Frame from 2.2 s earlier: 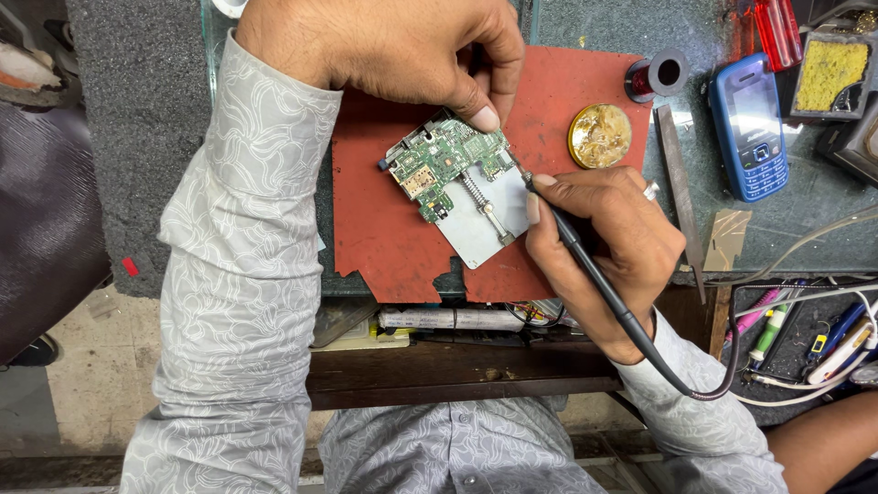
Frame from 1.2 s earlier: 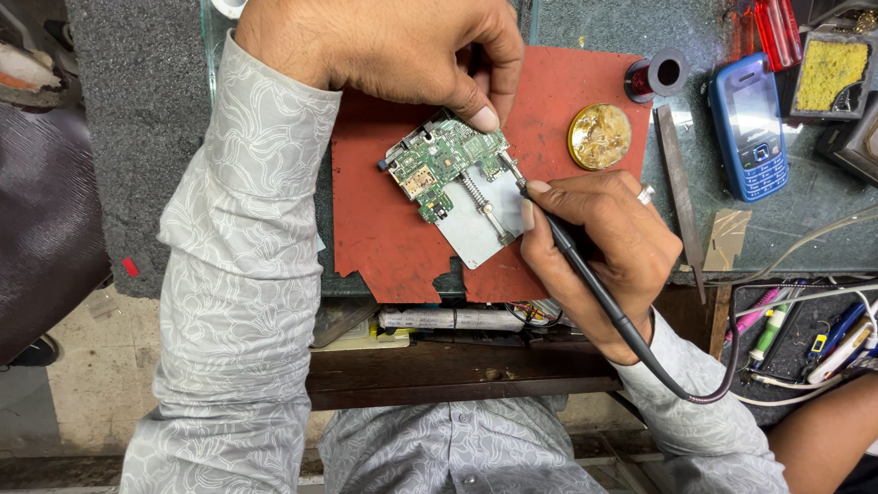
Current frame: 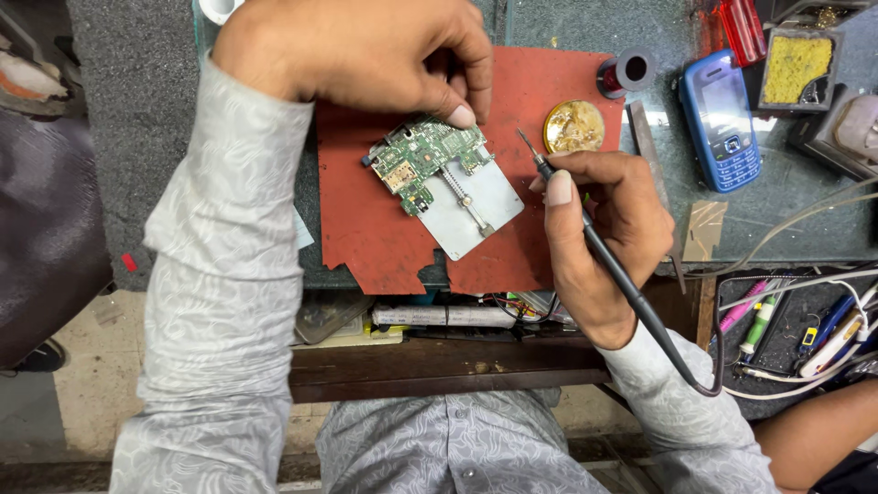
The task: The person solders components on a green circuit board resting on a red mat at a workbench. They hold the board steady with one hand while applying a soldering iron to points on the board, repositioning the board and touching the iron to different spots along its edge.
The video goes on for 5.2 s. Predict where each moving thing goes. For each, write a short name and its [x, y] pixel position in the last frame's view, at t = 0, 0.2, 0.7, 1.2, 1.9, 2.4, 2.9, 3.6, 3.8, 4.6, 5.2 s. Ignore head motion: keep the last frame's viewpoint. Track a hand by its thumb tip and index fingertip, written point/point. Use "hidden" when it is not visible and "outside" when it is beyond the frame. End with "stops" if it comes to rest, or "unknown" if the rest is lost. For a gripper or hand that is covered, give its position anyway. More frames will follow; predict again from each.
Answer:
black soldering iron: [606, 261] [608, 254] [604, 250] [607, 248] [599, 250] [597, 252] [598, 253] [605, 252] [612, 252] [636, 249] [613, 247]
green circuit board in metal holder: [442, 177] [439, 172] [461, 180] [477, 194] [479, 198] [480, 198] [481, 199] [479, 198] [479, 198] [476, 189] [474, 177]
left hand: [465, 135]/[480, 108] [406, 199]/[466, 99] [455, 246]/[445, 120] [475, 268]/[459, 138] [483, 273]/[462, 146] [481, 273]/[466, 144] [485, 276]/[465, 147] [483, 276]/[462, 147] [485, 276]/[462, 146] [483, 260]/[454, 133] [494, 245]/[453, 120]
right hand: [563, 176]/[565, 169] [558, 173]/[562, 161] [540, 184]/[547, 162] [535, 190]/[543, 171] [530, 199]/[541, 180] [531, 202]/[538, 179] [530, 201]/[535, 177] [530, 191]/[538, 172] [547, 189]/[557, 172] [576, 169]/[577, 159] [545, 186]/[555, 164]

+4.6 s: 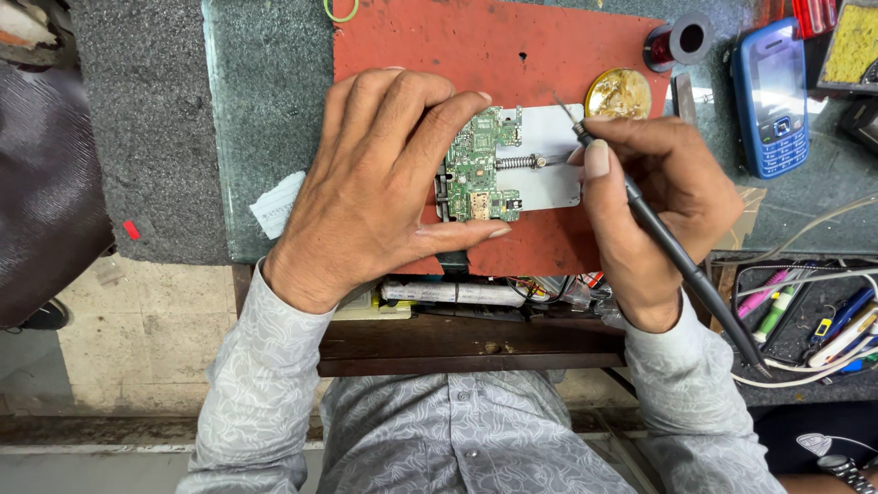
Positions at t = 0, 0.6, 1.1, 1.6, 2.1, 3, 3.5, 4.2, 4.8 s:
black soldering iron: [658, 233] [635, 230] [616, 255] [604, 260] stops
green circuit board in metal holder: [497, 163] [495, 148] [499, 186] stops
left hand: [496, 238]/[475, 100] [508, 223]/[474, 87] [488, 252]/[482, 124] [482, 264]/[478, 133] [484, 269]/[480, 136] stops
right hand: [602, 146]/[603, 134] [568, 163]/[580, 139] [536, 193]/[550, 171] [535, 198]/[545, 184] stops

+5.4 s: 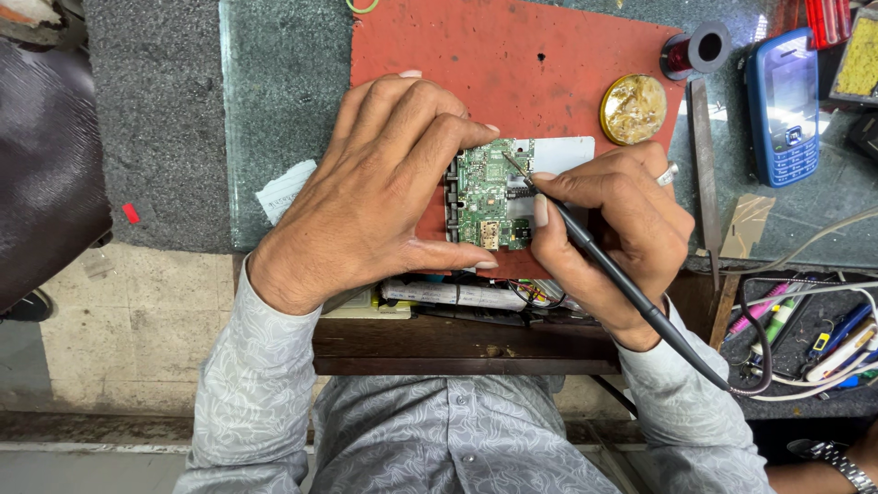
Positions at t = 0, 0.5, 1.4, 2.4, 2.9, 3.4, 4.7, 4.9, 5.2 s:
black soldering iron: [608, 266] [607, 265] [608, 266] [611, 259] [607, 249] [725, 250] [710, 200] stops
green circuit board in metal holder: [508, 192] [508, 193] [505, 191] [504, 191] [506, 186] [503, 186] [501, 176] stops
left hand: [483, 275]/[483, 136] [485, 273]/[483, 137] [480, 268]/[481, 134] [484, 264]/[480, 133] [490, 257]/[484, 124] [481, 256]/[482, 124] [477, 243]/[480, 117] stops
right hand: [541, 200]/[552, 186] [541, 200]/[552, 186] [540, 197]/[553, 182] [533, 201]/[545, 178] [535, 191]/[547, 175] [646, 146]/[654, 150] [649, 116]/[654, 130] stops

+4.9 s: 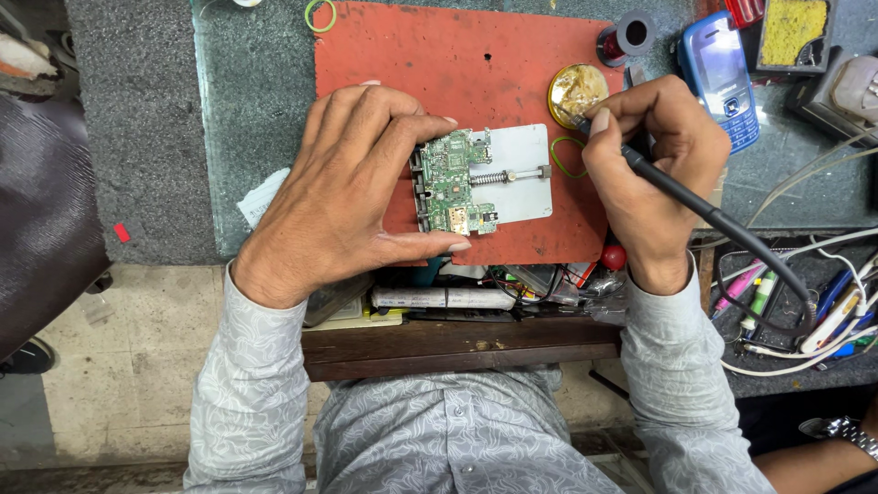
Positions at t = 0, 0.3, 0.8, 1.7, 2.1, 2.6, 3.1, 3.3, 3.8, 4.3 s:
black soldering iron: [672, 187] [670, 187] [669, 187] [679, 192] [626, 223] [603, 255] [604, 255] [602, 255] [599, 262] [594, 267]
green circuit board in metal holder: [472, 180] [470, 178] [469, 179] [472, 180] [477, 183] [480, 193] stops
left hand: [457, 246]/[446, 126] [455, 245]/[445, 125] [454, 245]/[445, 125] [456, 248]/[446, 125] [464, 254]/[449, 127] [472, 269]/[452, 137] stops
right hand: [602, 114]/[612, 125] [602, 115]/[612, 123] [599, 113]/[611, 125] [616, 106]/[624, 109] [553, 173]/[568, 151] [513, 212]/[522, 194] [520, 210]/[533, 192] [515, 210]/[530, 194] [515, 217]/[529, 203] [511, 217]/[527, 205]

